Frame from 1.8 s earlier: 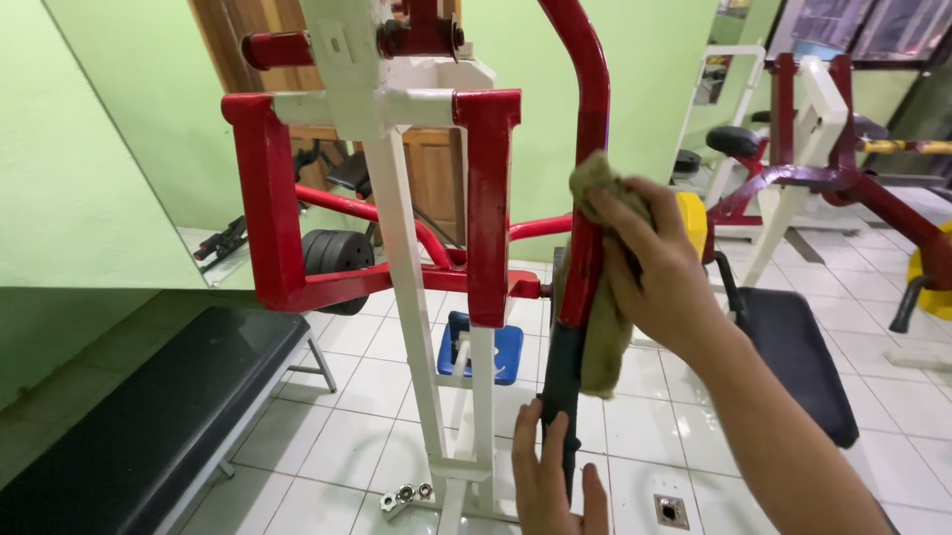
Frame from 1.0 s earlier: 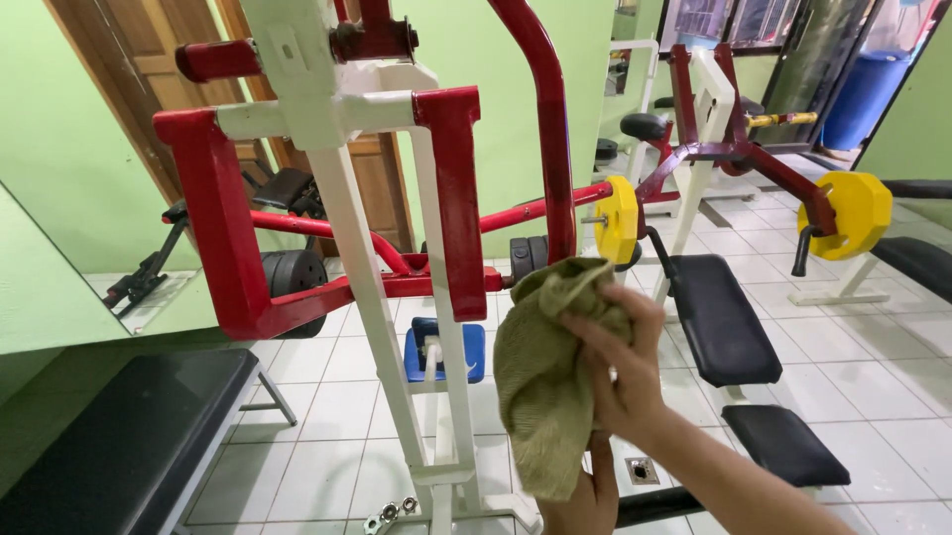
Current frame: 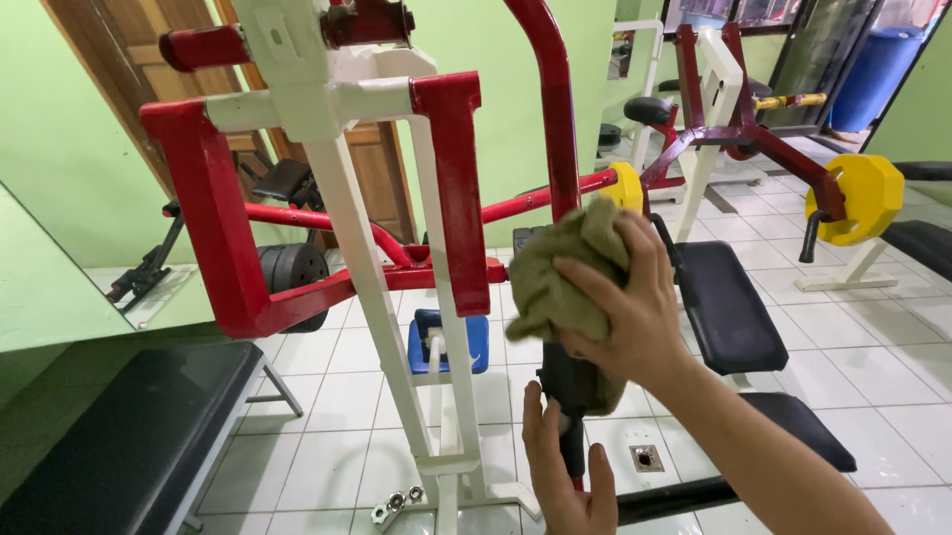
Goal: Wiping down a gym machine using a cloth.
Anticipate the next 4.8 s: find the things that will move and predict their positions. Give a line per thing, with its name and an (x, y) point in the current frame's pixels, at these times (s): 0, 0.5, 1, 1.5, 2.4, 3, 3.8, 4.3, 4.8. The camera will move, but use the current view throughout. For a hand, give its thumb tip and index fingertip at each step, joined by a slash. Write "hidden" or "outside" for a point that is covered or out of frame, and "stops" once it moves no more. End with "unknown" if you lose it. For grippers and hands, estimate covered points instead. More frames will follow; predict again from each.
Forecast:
olive green cloth: (568, 282) (575, 253) (571, 211) (573, 283) (576, 258) (565, 301) (554, 305) (554, 316) (579, 371)
left hand: (600, 452)/(557, 403) (596, 443)/(566, 390) (597, 400)/(555, 345) (579, 399)/(552, 343) (581, 407)/(527, 355) (572, 404)/(522, 356) (567, 401)/(521, 361) (548, 423)/(505, 378) (573, 454)/(536, 404)
right hand: (550, 322)/(559, 262) (559, 284)/(560, 223) (557, 219)/(566, 150) (566, 320)/(568, 245) (562, 265)/(565, 204) (550, 327)/(552, 273) (534, 339)/(537, 295) (537, 353)/(539, 308) (571, 405)/(572, 352)

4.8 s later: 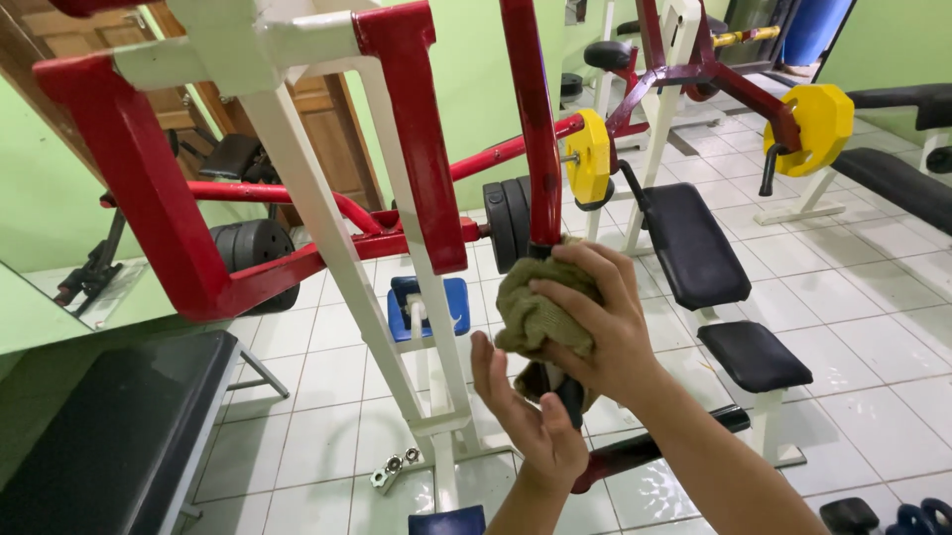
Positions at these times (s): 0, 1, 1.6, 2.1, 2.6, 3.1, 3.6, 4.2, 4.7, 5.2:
olive green cloth: (541, 312) (558, 379) (588, 407) (564, 317) (660, 288) (592, 386) (548, 376) (579, 480) (643, 448) (681, 408)
left hand: (542, 393)/(500, 350) (591, 442)/(543, 390) (576, 437)/(552, 391) (570, 425)/(547, 379) (569, 422)/(548, 376) (562, 420)/(554, 376) (551, 428)/(534, 383) (556, 472)/(545, 407) (563, 441)/(570, 404) (562, 442)/(571, 410)
right hand: (536, 347)/(533, 294) (558, 402)/(556, 352) (611, 443)/(586, 385) (557, 357)/(555, 306) (653, 293)/(668, 228) (610, 406)/(585, 361) (541, 419)/(531, 382) (586, 494)/(568, 475) (611, 498)/(611, 457) (653, 448)/(664, 400)

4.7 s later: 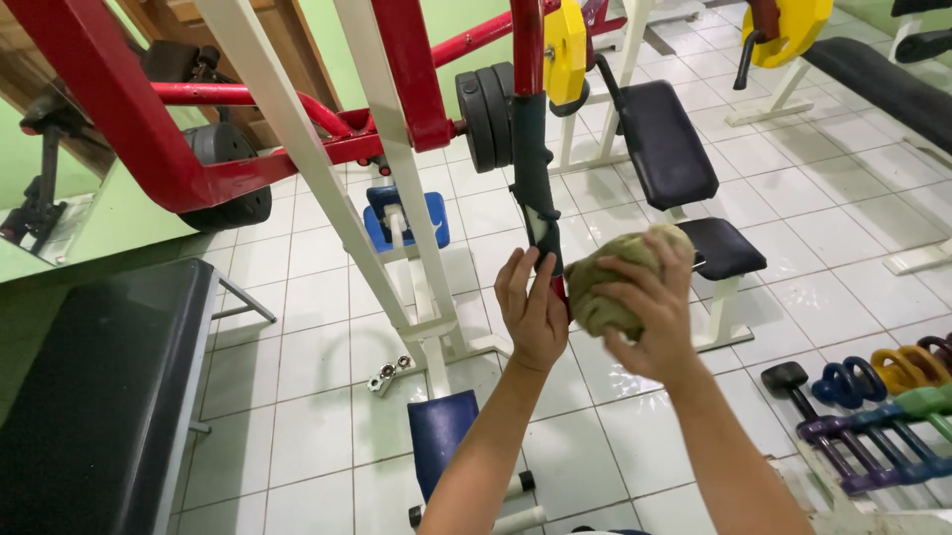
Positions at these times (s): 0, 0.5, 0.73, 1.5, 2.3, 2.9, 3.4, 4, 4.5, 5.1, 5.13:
olive green cloth: (617, 282) (653, 252) (608, 291) (606, 279) (655, 279) (662, 280) (607, 281) (659, 282) (739, 292) (668, 291) (662, 286)
left hand: (548, 287)/(554, 253) (546, 288)/(554, 258) (549, 289)/(557, 258) (547, 289)/(555, 258) (546, 300)/(544, 262) (557, 304)/(556, 266) stops
right hand: (589, 325)/(590, 295) (627, 292)/(638, 244) (584, 334)/(567, 291) (593, 312)/(587, 263) (633, 319)/(633, 289) (629, 330)/(631, 299) (605, 297)/(600, 262) (603, 334)/(615, 296) (692, 307)/(725, 279) (652, 279)/(669, 252) (644, 281)/(663, 256)

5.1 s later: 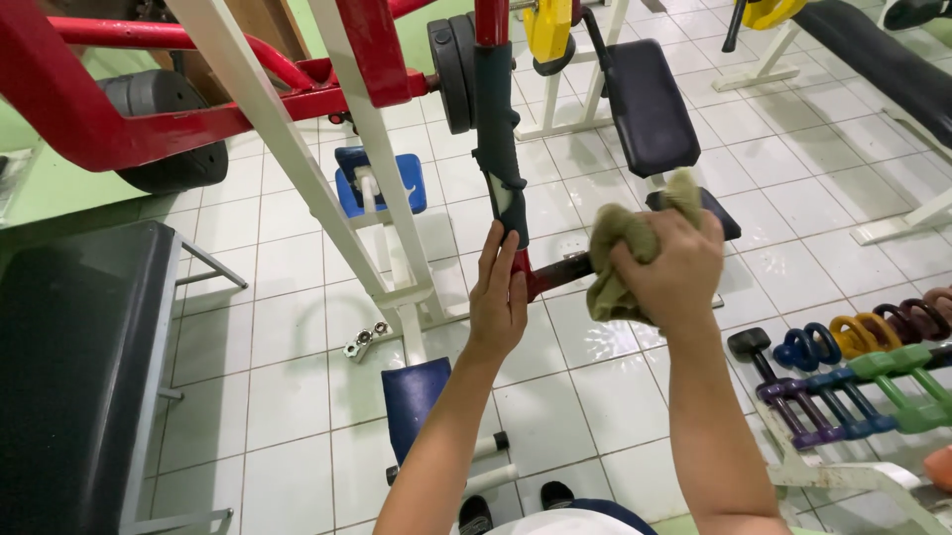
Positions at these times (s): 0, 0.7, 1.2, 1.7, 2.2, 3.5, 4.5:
olive green cloth: (631, 253) (613, 248) (636, 250) (599, 279) (609, 276) (611, 312) outside
red machine lever arm with black grips: (492, 51) (492, 51) (492, 51) (492, 51) (492, 51) (512, 27) outside
left hand: (518, 274)/(515, 234) (516, 277)/(512, 237) (519, 275)/(511, 236) (518, 276)/(512, 238) (520, 281)/(515, 241) (530, 305)/(550, 270) (758, 352)/(791, 276)
right hand: (613, 248)/(633, 222) (597, 265)/(611, 224) (626, 261)/(639, 226) (588, 245)/(585, 212) (529, 269)/(544, 241) (538, 364)/(568, 301) (843, 431)/outside

